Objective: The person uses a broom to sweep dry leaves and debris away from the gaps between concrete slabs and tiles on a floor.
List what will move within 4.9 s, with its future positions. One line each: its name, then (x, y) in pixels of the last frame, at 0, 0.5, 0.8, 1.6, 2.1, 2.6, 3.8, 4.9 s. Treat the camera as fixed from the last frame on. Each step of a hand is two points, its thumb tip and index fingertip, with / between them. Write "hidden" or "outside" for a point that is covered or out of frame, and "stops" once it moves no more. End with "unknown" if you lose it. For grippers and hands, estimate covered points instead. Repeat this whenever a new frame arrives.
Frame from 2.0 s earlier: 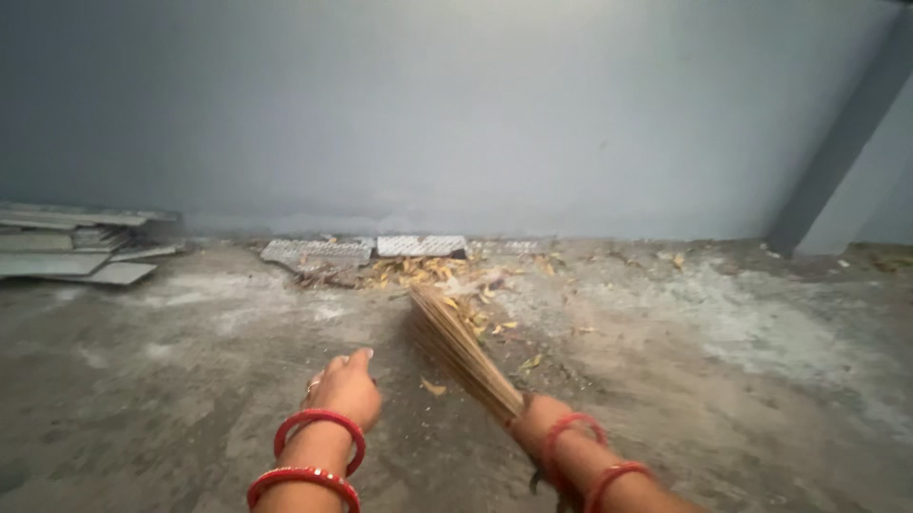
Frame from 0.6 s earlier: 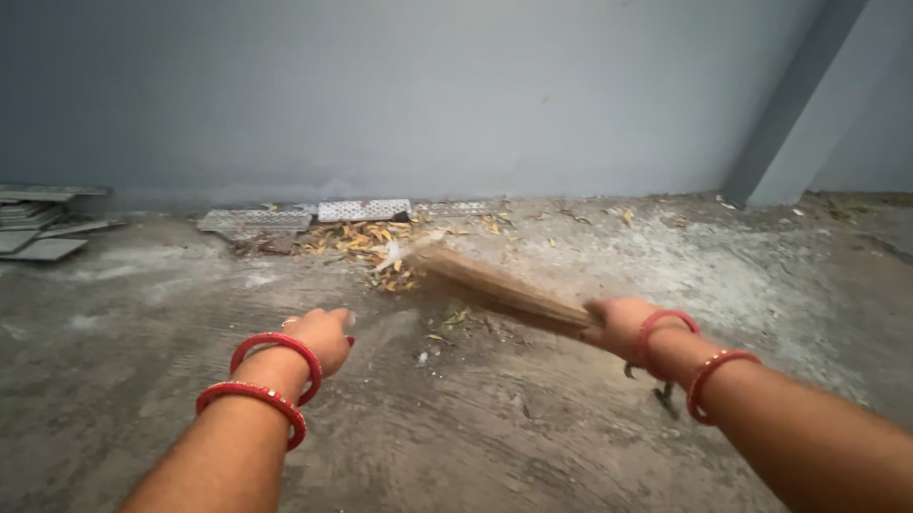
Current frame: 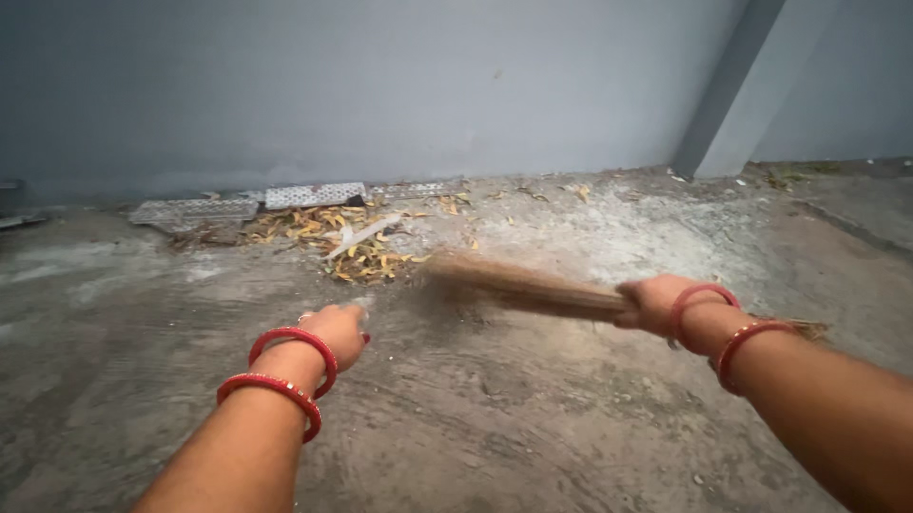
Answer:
straw stick broom: (578, 298) (600, 319) (599, 251) (383, 323) (488, 319) (476, 298) (505, 298) (352, 292)
left hand: (359, 338)/(360, 316) (377, 337)/(374, 316) (384, 337)/(376, 313) (382, 307)/(321, 320) (366, 343)/(342, 321) (377, 339)/(364, 317) (338, 278)/(339, 275) (303, 266)/(286, 261)
right hand: (614, 325)/(618, 301) (648, 336)/(647, 334) (632, 280)/(639, 265) (450, 383)/(435, 326) (522, 354)/(528, 343) (514, 334)/(497, 295) (544, 310)/(545, 314) (395, 315)/(385, 286)

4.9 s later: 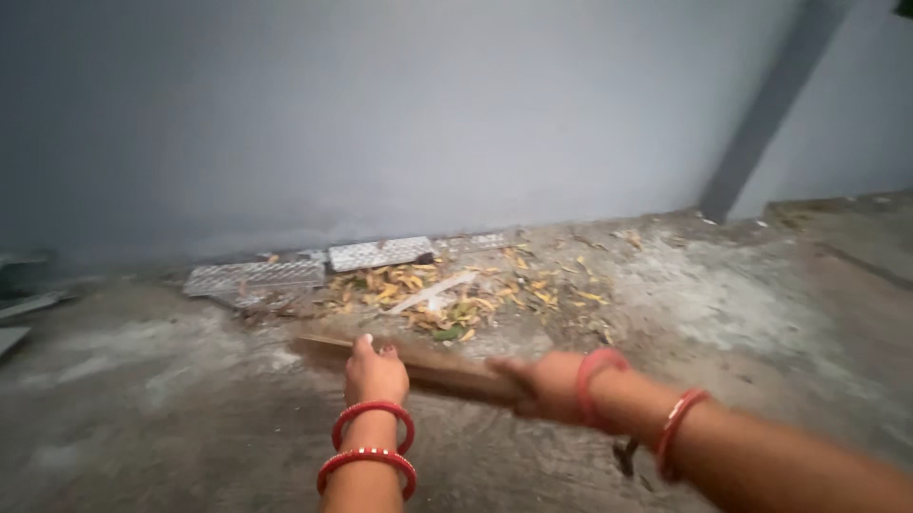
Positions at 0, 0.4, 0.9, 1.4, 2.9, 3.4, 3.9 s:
straw stick broom: (464, 379) (543, 338) (363, 384) (420, 339) (362, 258) (312, 304) (348, 314)
left hand: (390, 342)/(365, 334) (400, 346)/(373, 334) (336, 344)/(317, 329) (290, 346)/(273, 332) (242, 345)/(234, 336) (229, 355)/(219, 348) (229, 342)/(222, 335)
right hand: (525, 409)/(498, 369) (574, 377)/(561, 338) (402, 414)/(393, 372) (455, 368)/(447, 328) (374, 264)/(399, 273) (335, 302)/(350, 302) (383, 311)/(369, 300)

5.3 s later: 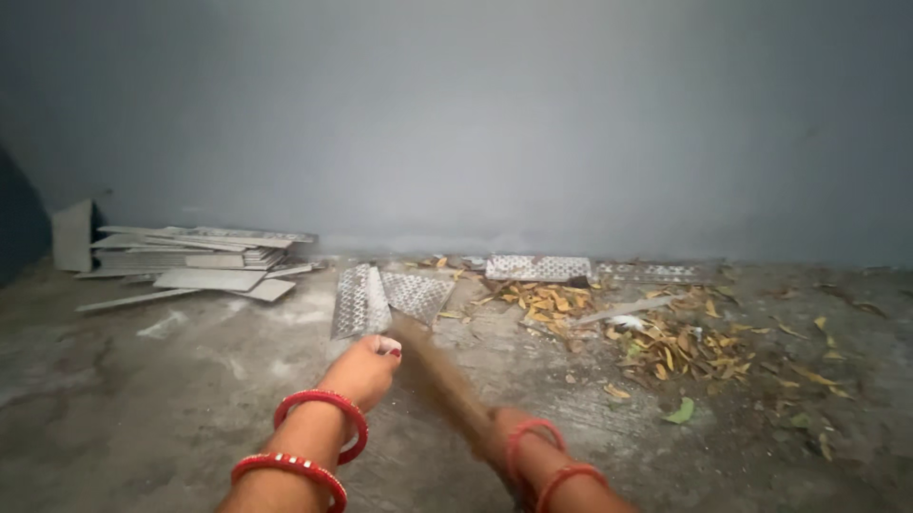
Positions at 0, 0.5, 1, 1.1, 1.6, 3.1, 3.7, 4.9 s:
straw stick broom: (464, 406) (529, 360) (483, 308) (472, 310) (450, 312) (461, 326) (450, 327) (444, 335)
broken triangular tile piece: (414, 295) (414, 295) (414, 295) (414, 295) (414, 295) (414, 295) (384, 290) (392, 301)
left hand: (400, 356)/(402, 355) (397, 340)/(396, 335) (377, 302)/(373, 304) (382, 301)/(381, 307) (390, 296)/(392, 298) (417, 313)/(424, 322) (391, 294)/(399, 316) (411, 344)/(412, 348)
right hand: (482, 442)/(487, 429) (551, 412)/(562, 378) (510, 339)/(518, 334) (497, 331)/(502, 331) (472, 314)/(481, 319) (471, 376)/(484, 363) (450, 369)/(477, 353) (452, 374)/(465, 363)

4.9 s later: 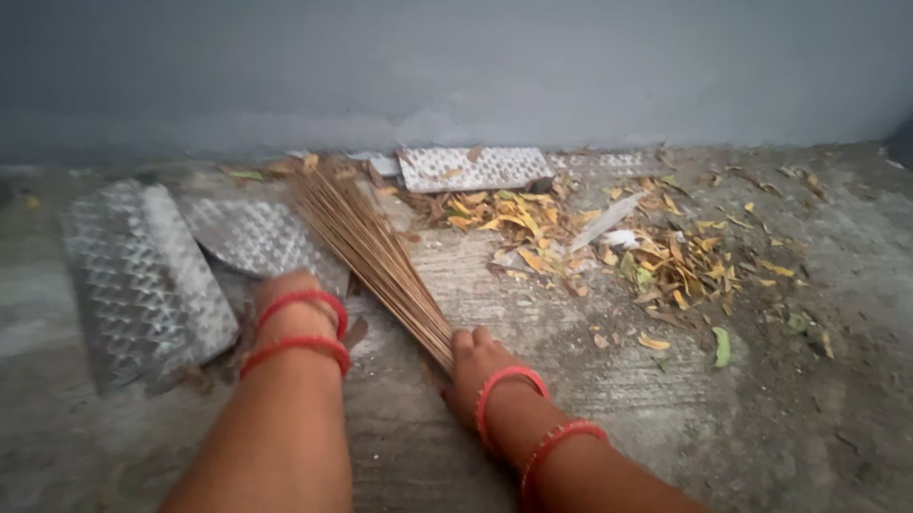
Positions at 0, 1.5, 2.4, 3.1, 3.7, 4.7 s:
straw stick broom: (414, 306) (598, 222) (556, 312) (567, 298) (535, 276) (365, 264)
broken triangular tile piece: (264, 237) outside hidden hidden hidden hidden
left hand: (304, 303)/(303, 305) (46, 239)/(88, 238) (222, 138)/outside (332, 108)/outside (176, 136)/outside outside/(15, 116)
right hand: (454, 382)/(462, 351) (768, 318)/(696, 268) (675, 383)/(614, 303) (670, 381)/(629, 323) (649, 369)/(609, 299) (548, 389)/(474, 278)

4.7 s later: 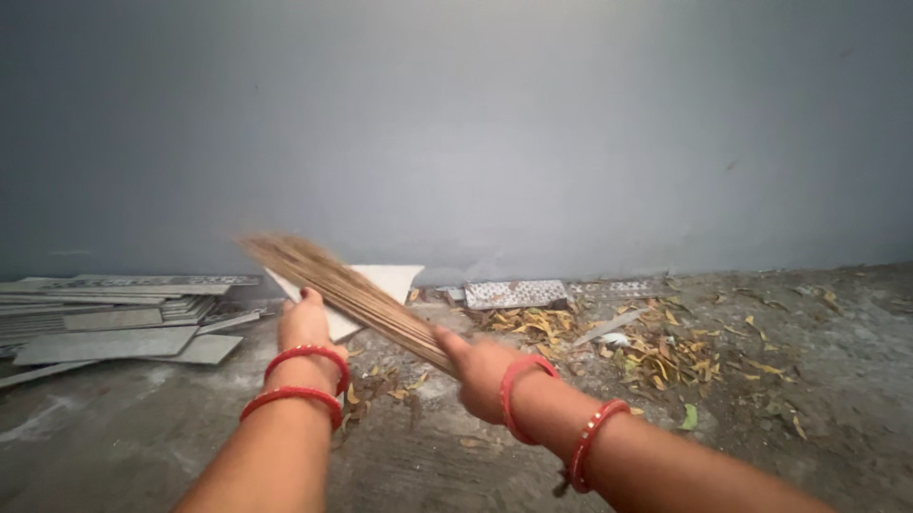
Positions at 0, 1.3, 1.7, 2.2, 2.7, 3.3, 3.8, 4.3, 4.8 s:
straw stick broom: (407, 331) (486, 326) (420, 330) (329, 343) (247, 305) (197, 267) (185, 271) (178, 274) (195, 297)
broken triangular tile piece: (349, 292) (291, 297) (205, 308) (70, 336) outside outside outside (36, 347) (96, 352)
left hand: (310, 289)/(311, 294) (244, 283)/(255, 291) (161, 292)/(169, 300) (20, 340)/(15, 349) outside outside outside (51, 339)/(3, 375) (111, 342)/(70, 374)
right hand: (468, 375)/(445, 338) (543, 365)/(512, 320) (495, 372)/(452, 322) (404, 369)/(361, 330) (313, 324)/(278, 293) (215, 272)/(236, 269) (244, 286)/(210, 261) (238, 296)/(210, 269) (240, 318)/(222, 293)

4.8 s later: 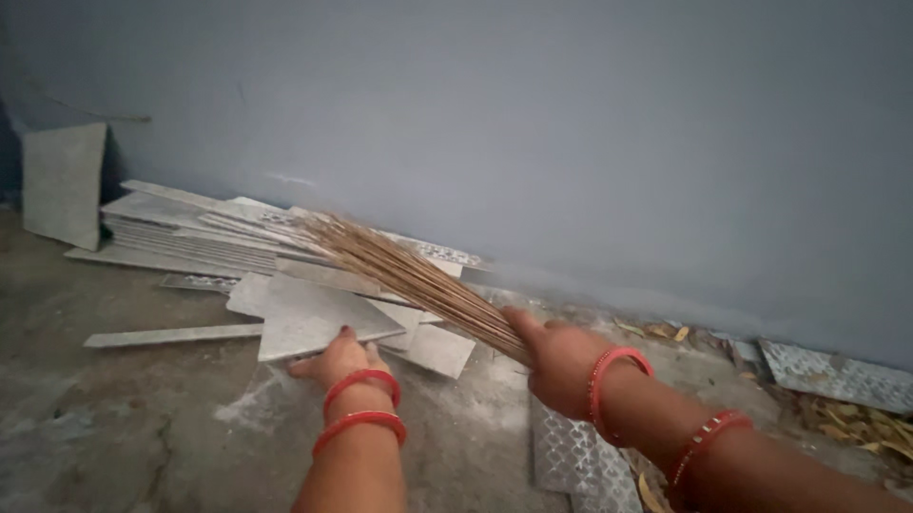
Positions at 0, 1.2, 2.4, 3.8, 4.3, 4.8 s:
straw stick broom: (478, 316) (584, 364) (722, 446) outside outside outside
broken triangular tile piece: (314, 316) (380, 309) (380, 309) (380, 309) hidden hidden
dark grey patterned rectangular tile: (561, 445) (561, 445) (596, 380) (749, 468) (749, 468) (689, 445)
light grey patterned rectangular tile: (611, 470) (611, 470) (616, 404) outside outside outside
left hand: (349, 331)/(300, 355) (463, 326)/(439, 353) (620, 451)/(556, 394) outside/(789, 498) outside (714, 503)/(733, 478)
right hand: (546, 373)/(508, 315) (659, 431)/(619, 365) outside/(755, 461) outside outside outside

